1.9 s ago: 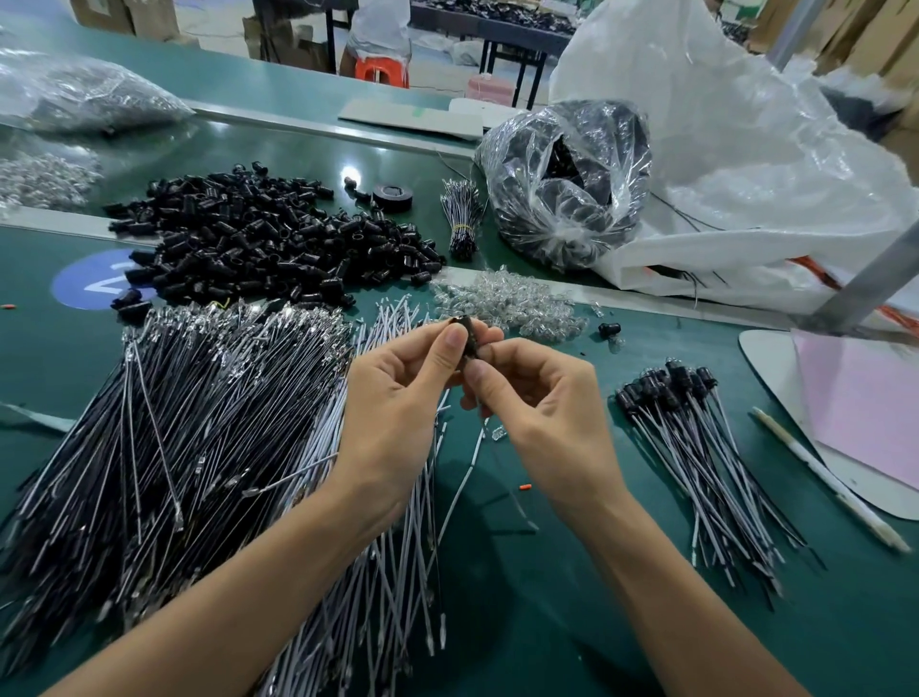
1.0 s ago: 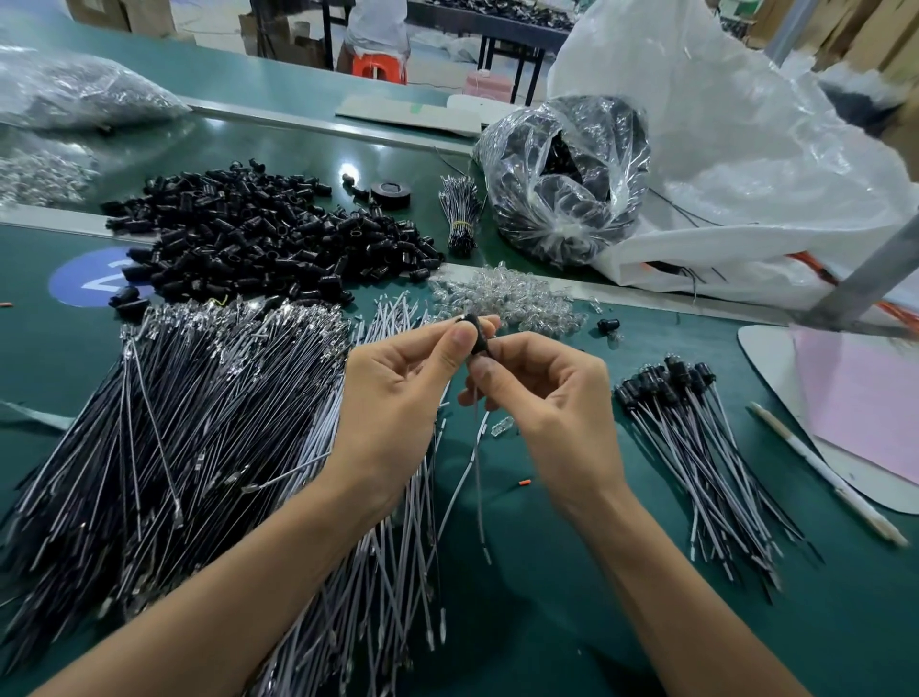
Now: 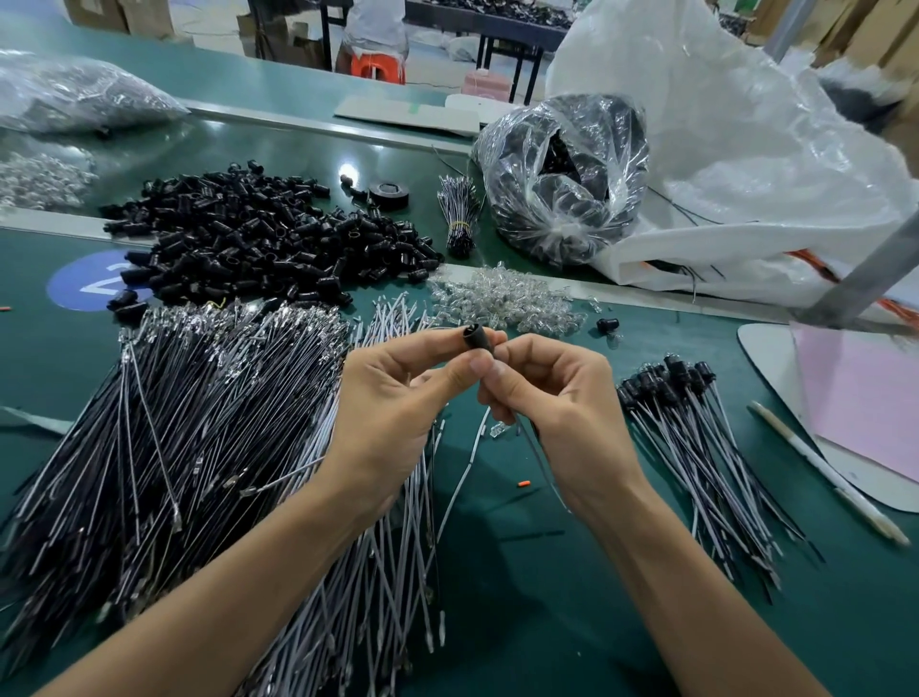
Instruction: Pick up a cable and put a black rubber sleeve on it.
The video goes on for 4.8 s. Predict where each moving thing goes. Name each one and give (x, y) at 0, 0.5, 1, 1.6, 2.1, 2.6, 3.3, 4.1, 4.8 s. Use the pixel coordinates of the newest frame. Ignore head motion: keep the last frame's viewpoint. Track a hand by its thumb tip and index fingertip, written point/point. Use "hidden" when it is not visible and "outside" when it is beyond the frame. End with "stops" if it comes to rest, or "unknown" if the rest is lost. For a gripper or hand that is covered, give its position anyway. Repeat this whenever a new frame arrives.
black rubber sleeve: (475, 338) (484, 333) (476, 330) (457, 333) (468, 346) (470, 345) (475, 359) stops
pair of gray and black cables: (536, 448) (515, 453) (517, 454) (489, 355) (495, 357) (504, 355) (515, 394) (514, 398) (503, 363)
left hand: (483, 361)/(489, 337) (489, 355)/(506, 333) (484, 349)/(493, 329) (479, 348)/(482, 321) (486, 366)/(486, 338) (486, 358)/(482, 339) (495, 378)/(492, 351) stops
right hand: (474, 367)/(478, 379) (474, 368)/(472, 371) (476, 361)/(472, 367) (481, 352)/(491, 352) (504, 353)/(502, 357) (508, 348)/(513, 355) (510, 356)/(505, 374) (503, 357)/(500, 369) (501, 363)/(505, 356)

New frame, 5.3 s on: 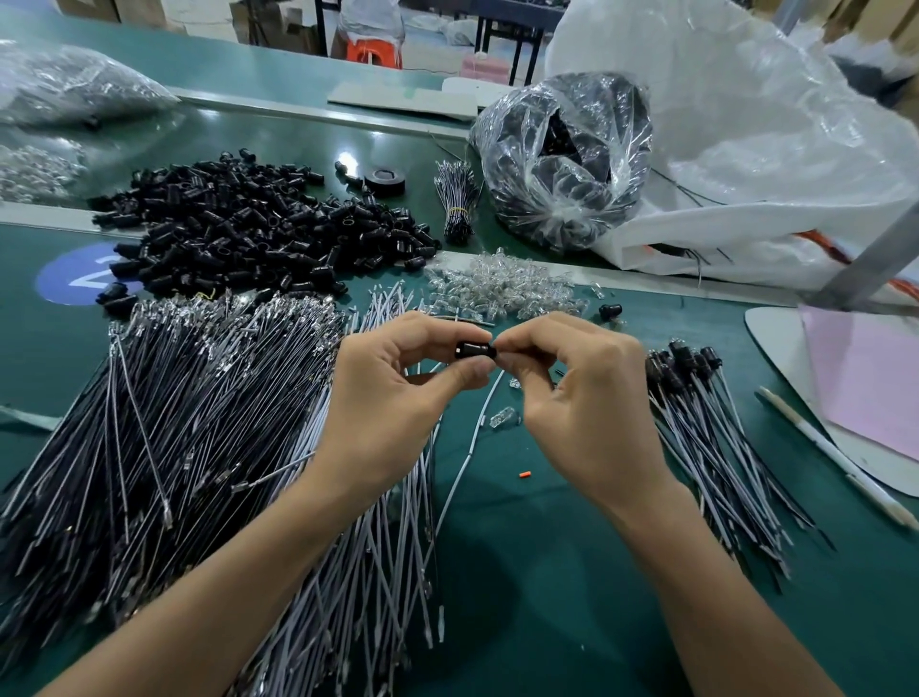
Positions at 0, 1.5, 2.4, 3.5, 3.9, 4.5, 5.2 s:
pair of gray and black cables: (505, 355) (545, 378) (548, 373) (540, 370) (541, 370) (540, 375) (533, 364)
right hand: (510, 354)/(498, 349) (508, 343)/(506, 352) (506, 341)/(504, 350) (499, 339)/(499, 349) (503, 341)/(500, 352) (500, 355)/(494, 357) (489, 349)/(492, 343)

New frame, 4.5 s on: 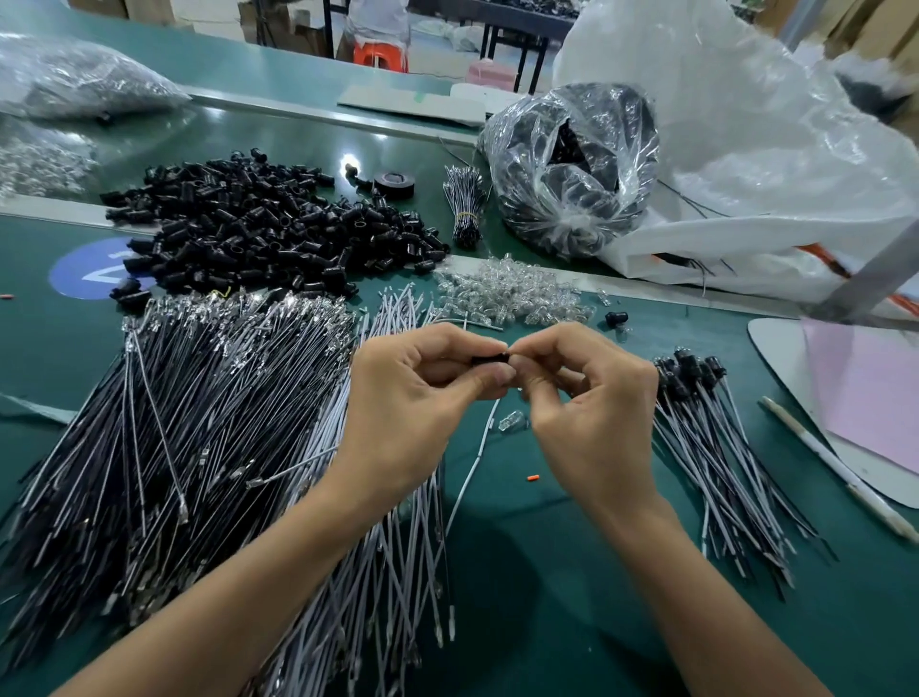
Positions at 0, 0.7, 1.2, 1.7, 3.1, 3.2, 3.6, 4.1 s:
black rubber sleeve: (490, 359) (483, 352) (485, 329) (479, 322) (458, 336) (459, 337) (462, 346) (473, 347)
pair of gray and black cables: (553, 379) (546, 368) (513, 343) (541, 426) (473, 434) (474, 435) (469, 429) (486, 441)
left hand: (510, 374)/(509, 349) (511, 366)/(504, 337) (501, 352)/(492, 314) (508, 333)/(505, 322) (443, 298)/(454, 292) (441, 299)/(455, 294) (446, 303)/(461, 289) (464, 325)/(476, 315)
right hand: (513, 358)/(508, 361) (503, 352)/(506, 347) (504, 346)/(505, 346) (487, 355)/(476, 358) (466, 373)/(455, 384) (466, 372)/(455, 385) (466, 373)/(447, 378) (466, 364)/(455, 362)

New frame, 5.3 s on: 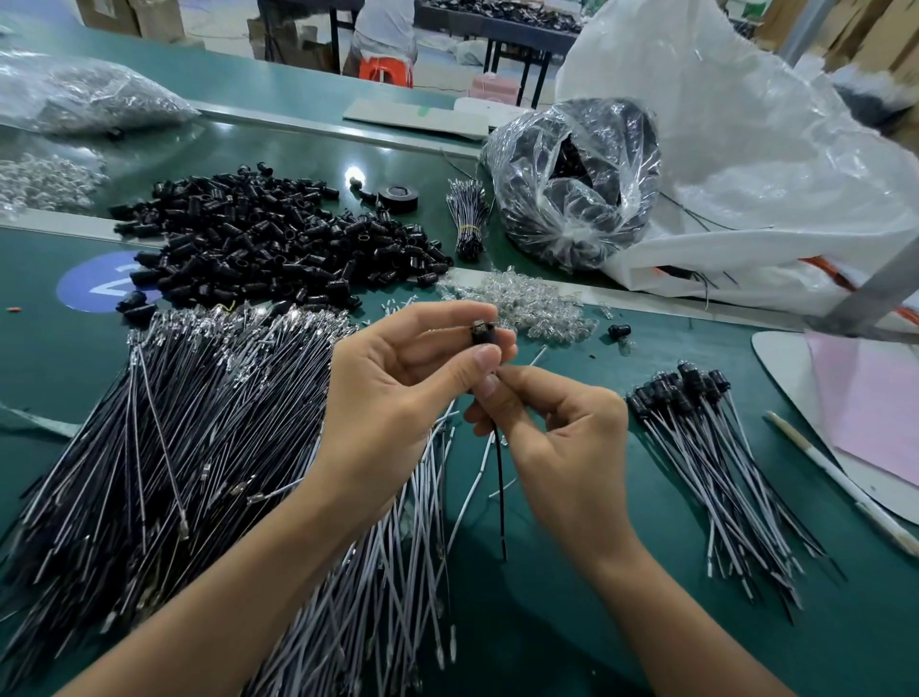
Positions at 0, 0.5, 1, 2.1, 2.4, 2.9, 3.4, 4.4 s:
black rubber sleeve: (484, 335) (490, 336) (493, 347) (487, 344) (471, 331) (431, 302) (483, 353) (499, 384)
pair of gray and black cables: (500, 467) (498, 461) (498, 459) (493, 464) (483, 464) (409, 416) (440, 446) (445, 458)
small clear bulb: (512, 436) (512, 436) (512, 436) (512, 436) (512, 436) (512, 436) (537, 357) (521, 385)
left hand: (493, 354)/(495, 313) (504, 361)/(496, 304) (520, 374)/(527, 345) (509, 373)/(516, 359) (496, 360)/(503, 348) (444, 324)/(444, 301) (496, 376)/(488, 347) (496, 396)/(509, 380)
right hand: (480, 372)/(465, 384) (485, 367)/(468, 371) (490, 378)/(472, 385) (478, 378)/(466, 374) (463, 393)/(449, 393) (561, 370)/(531, 363) (530, 371)/(536, 356) (511, 393)/(525, 389)

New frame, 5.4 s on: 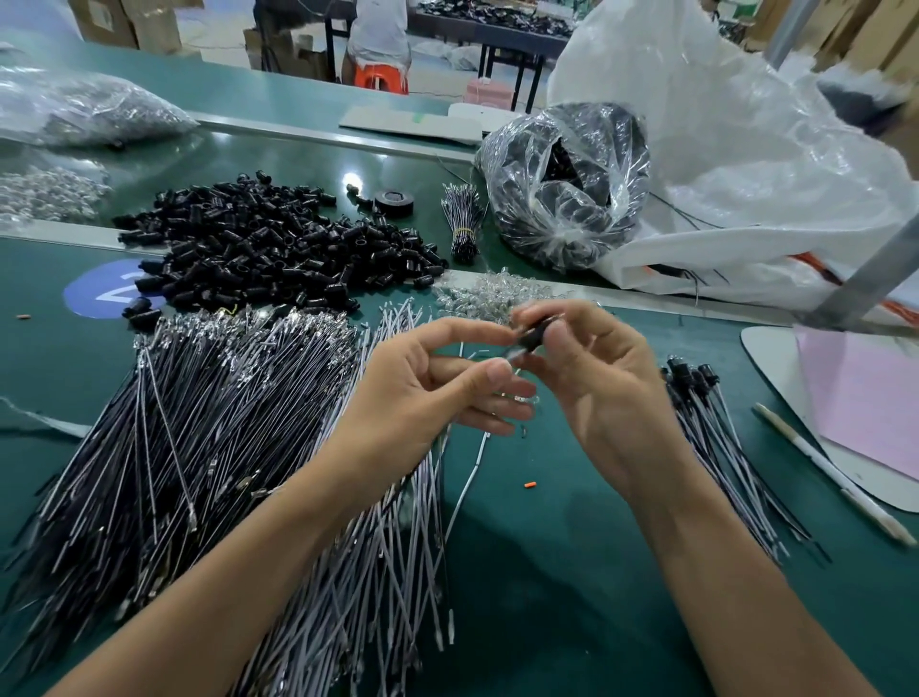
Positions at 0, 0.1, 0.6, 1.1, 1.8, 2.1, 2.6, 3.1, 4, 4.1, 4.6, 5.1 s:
black rubber sleeve: (537, 333) (618, 294) (679, 368) hidden hidden hidden hidden hidden hidden hidden hidden hidden
pair of gray and black cables: (467, 410) (524, 411) (726, 469) hidden hidden hidden hidden hidden hidden hidden hidden hidden
gray cable: hidden hidden (437, 395) (436, 399) (519, 424) (514, 432) (490, 445) (515, 321) (541, 312) (537, 313) (527, 325) (511, 327)
black cable: hidden hidden hidden hidden hidden hidden (307, 227) (480, 331) (523, 309) (519, 313) (513, 326) (563, 357)
black rubber sleeve: hidden hidden hidden hidden hidden hidden hidden hidden hidden hidden (434, 310) (455, 324)
left hand: (502, 363)/(513, 341) (480, 335)/(500, 334) (402, 277)/(393, 246) (382, 444)/(362, 448) (295, 382)/(273, 365) (270, 376)/(271, 390) (290, 128)/(358, 173) (466, 313)/(489, 266) (340, 291)/(344, 278) (345, 293)/(344, 279) (433, 314)/(442, 291) (465, 341)/(471, 306)
right hand: (538, 323)/(517, 320) (629, 286)/(600, 282) (669, 370)/(687, 350) (491, 358)/(481, 361) (523, 338)/(510, 347) (506, 350)/(495, 360) (480, 363)/(466, 372) (509, 334)/(506, 318) (532, 329)/(536, 323) (528, 330)/(531, 327) (528, 338)/(529, 338) (522, 342)/(519, 338)

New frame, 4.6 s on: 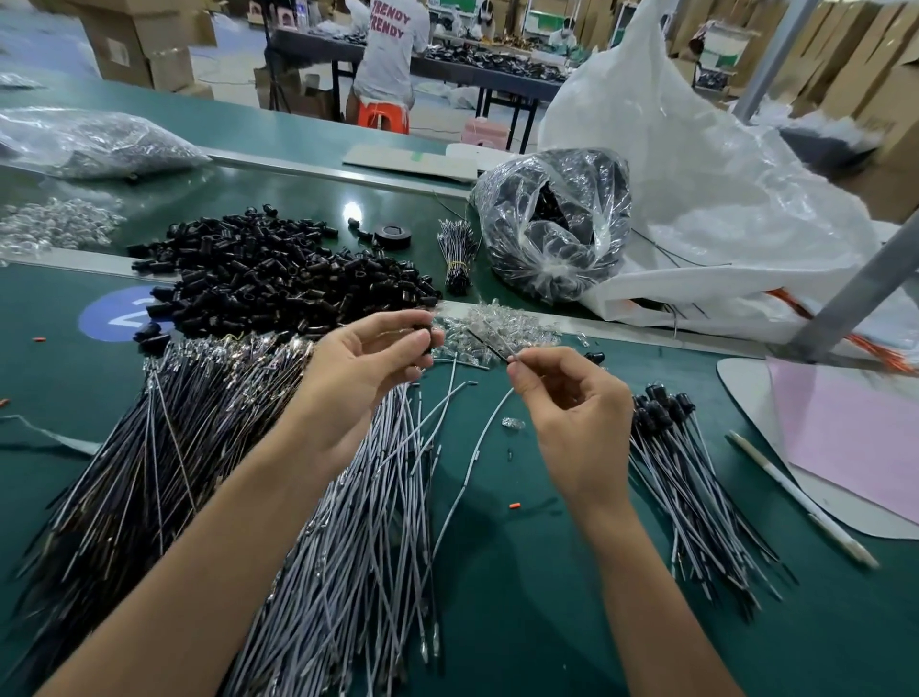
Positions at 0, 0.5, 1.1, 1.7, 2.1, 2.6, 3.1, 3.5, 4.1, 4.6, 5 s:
gray cable: (505, 354) (492, 355) (494, 355) (483, 368) (500, 368) (490, 363) (488, 367) (487, 378) (449, 378) (455, 347) (468, 358)
black cable: (497, 354) (543, 382) (549, 382) (527, 389) (511, 378) (497, 381) (496, 385) (491, 385) (445, 384) (451, 352) (476, 367)
black rubber sleeve: (425, 338) (444, 351) (454, 357) (471, 372) (453, 352) (453, 353) (461, 358) (474, 370) (477, 387) (507, 378) (557, 346)
left hand: (424, 342)/(433, 321) (452, 367)/(458, 335) (462, 374)/(460, 335) (457, 373)/(461, 348) (435, 367)/(434, 346) (435, 366)/(430, 347) (448, 372)/(440, 357) (467, 380)/(448, 346) (471, 397)/(472, 369) (414, 325)/(416, 318) (393, 404)/(399, 396)
right hand: (511, 364)/(511, 365) (505, 368)/(503, 365) (508, 366)/(506, 362) (485, 376)/(483, 369) (527, 359)/(529, 344) (516, 375)/(514, 370) (514, 378)/(511, 378) (499, 383)/(499, 381) (472, 405)/(476, 372) (497, 390)/(507, 377) (546, 359)/(549, 338)

